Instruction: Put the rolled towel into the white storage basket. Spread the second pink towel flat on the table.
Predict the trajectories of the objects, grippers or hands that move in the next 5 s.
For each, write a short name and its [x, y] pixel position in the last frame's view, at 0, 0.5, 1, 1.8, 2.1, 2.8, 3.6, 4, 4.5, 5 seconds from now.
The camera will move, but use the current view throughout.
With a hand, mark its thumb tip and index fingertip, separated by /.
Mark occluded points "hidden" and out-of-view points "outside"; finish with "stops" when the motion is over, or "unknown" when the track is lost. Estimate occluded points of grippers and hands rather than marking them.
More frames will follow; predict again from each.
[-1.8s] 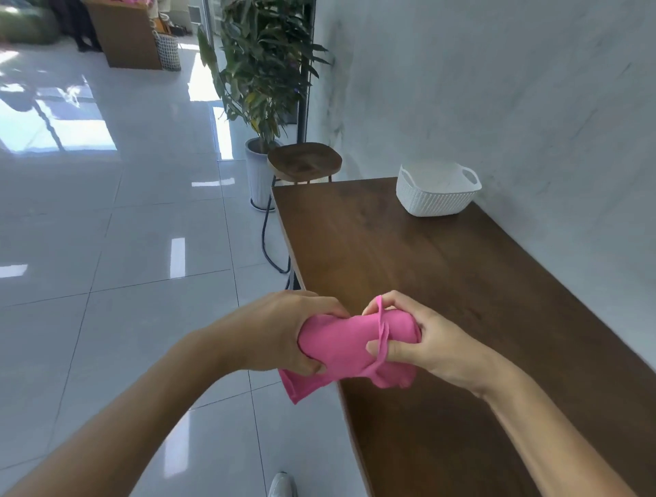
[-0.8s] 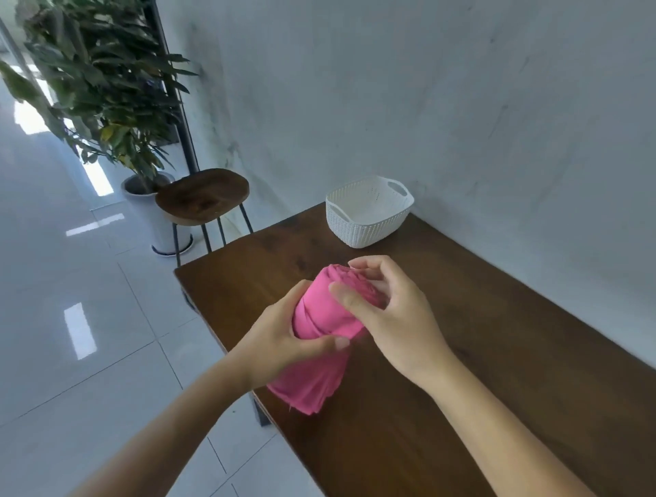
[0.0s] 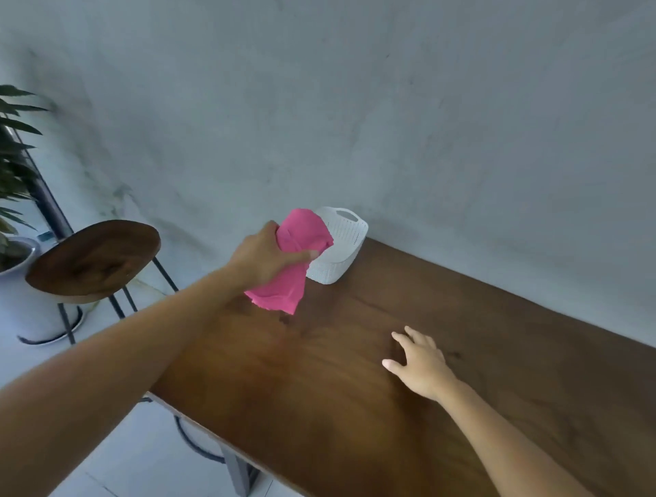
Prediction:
rolled pink towel: [291, 256] [351, 207] [335, 229] [314, 215] [314, 215] hidden hidden hidden hidden hidden
left hand: [317, 250]/[284, 242] [363, 208]/[329, 202] [343, 236]/[314, 219] [333, 219]/[320, 203] [362, 243]/[357, 234] [478, 445]/[478, 430] outside outside outside outside
right hand: [384, 358]/[394, 330] [385, 356]/[394, 323] [384, 356]/[394, 322] [385, 356]/[402, 325] [397, 369]/[412, 350] outside outside outside outside outside

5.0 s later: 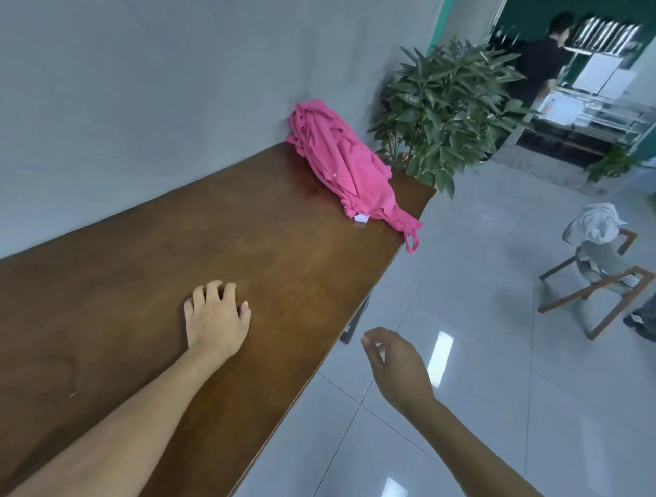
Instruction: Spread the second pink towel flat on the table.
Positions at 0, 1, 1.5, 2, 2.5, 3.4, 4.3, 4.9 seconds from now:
large pink towel with loop: [336, 156] [342, 158] [341, 151] [295, 187] [290, 177] [304, 170] [300, 192] [287, 204]
left hand: [243, 304]/[231, 293] [245, 301]/[230, 286] [246, 301]/[231, 289] [219, 297]/[222, 288] [242, 288]/[241, 287] [213, 244]/[222, 244] [251, 301]/[247, 310] [196, 309]/[188, 316]
right hand: [368, 337]/[364, 338] [363, 208]/[360, 213] [351, 200]/[344, 197] [269, 325]/[265, 317] [293, 288]/[287, 284] [251, 218]/[251, 221] [254, 265]/[243, 269] [192, 304]/[196, 305]

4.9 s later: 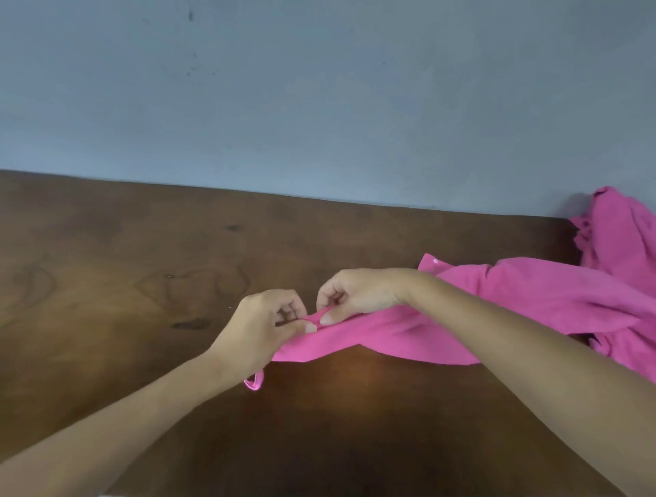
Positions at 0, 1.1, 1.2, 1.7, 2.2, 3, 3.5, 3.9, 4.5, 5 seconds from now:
large pink towel with loop: [492, 297] [192, 249] [183, 254] [174, 279] [173, 326] outside hidden hidden hidden hidden
left hand: [315, 327]/[304, 328] [80, 112]/[64, 105] [66, 121]/[53, 117] [89, 208]/[77, 207] [139, 265]/[137, 273] outside unknown
right hand: [317, 319]/[320, 322] [129, 139]/[143, 136] [130, 153]/[152, 155] [151, 227]/[164, 220] [133, 257]/[141, 264] outside unknown

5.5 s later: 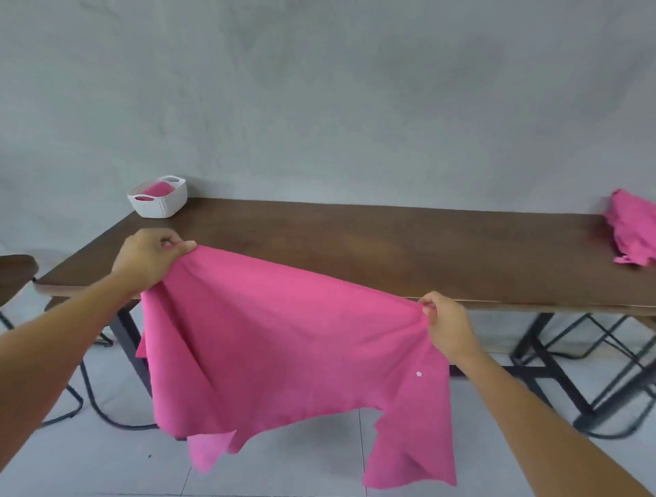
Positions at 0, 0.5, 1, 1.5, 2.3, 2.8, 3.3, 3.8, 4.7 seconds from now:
large pink towel with loop: [302, 348] [334, 351] [354, 345] [362, 328] [338, 292] [329, 282] [335, 258] [337, 241] [342, 245]
left hand: [195, 243]/[185, 255] [224, 269]/[218, 281] [257, 264]/[242, 278] [259, 267]/[249, 276] [257, 251]/[249, 255] [268, 228]/[260, 231] [278, 211]/[271, 213] [284, 201]/[272, 202] [284, 199]/[272, 198]
right hand: [432, 311]/[419, 310] [497, 301]/[487, 300] [494, 280]/[494, 283] [462, 278]/[464, 284] [425, 255]/[428, 260] [417, 239]/[418, 242] [412, 222]/[413, 225] [404, 207]/[405, 207] [396, 204]/[402, 205]

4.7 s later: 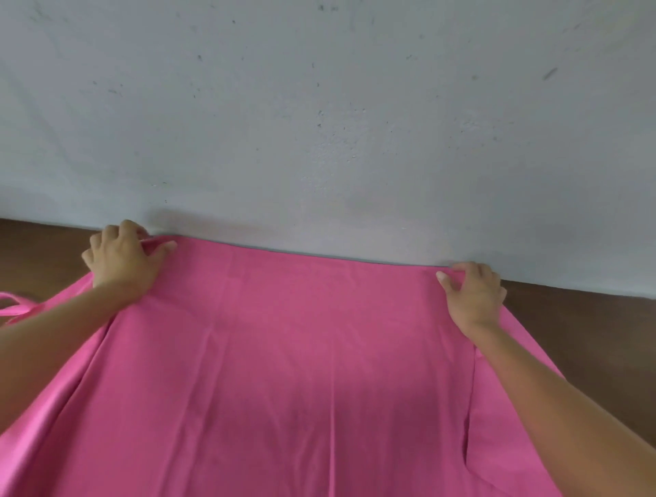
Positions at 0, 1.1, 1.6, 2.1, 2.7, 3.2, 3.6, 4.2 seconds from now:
large pink towel with loop: [302, 395] [278, 481] [244, 482] outside outside outside outside outside
left hand: [172, 246]/[140, 242] outside outside outside outside outside outside outside
right hand: [441, 275]/[454, 275] outside/[128, 448] outside/[134, 449] [127, 495]/[134, 446] outside/[113, 476] outside outside outside

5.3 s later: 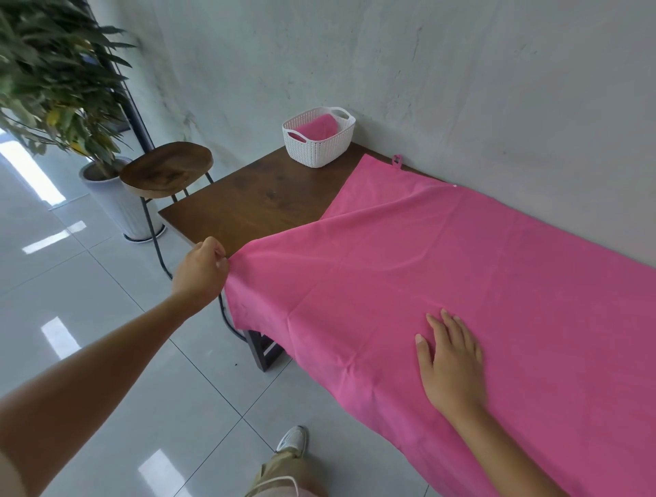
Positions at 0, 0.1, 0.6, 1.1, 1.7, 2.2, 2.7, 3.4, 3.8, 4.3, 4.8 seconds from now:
large pink towel with loop: [492, 343] [493, 341] [497, 329] [481, 328] [480, 332] [478, 326] [474, 328] [466, 329] stops
left hand: [219, 259]/[222, 256] [233, 250]/[236, 250] [330, 199]/[333, 197] [391, 168]/[392, 164] [404, 167]/[405, 166] [401, 171]/[389, 172] [394, 177]/[389, 173] [395, 174]/[389, 167] [400, 198]/[396, 187] [474, 298]/[473, 285] outside
right hand: [425, 336]/[432, 321] [423, 337]/[431, 321] [435, 302]/[443, 290] [441, 261]/[453, 262] [441, 263]/[452, 262] [441, 262]/[452, 261] [441, 263]/[452, 261] [440, 265]/[454, 262] [462, 294]/[475, 289] [565, 444]/[571, 433] outside

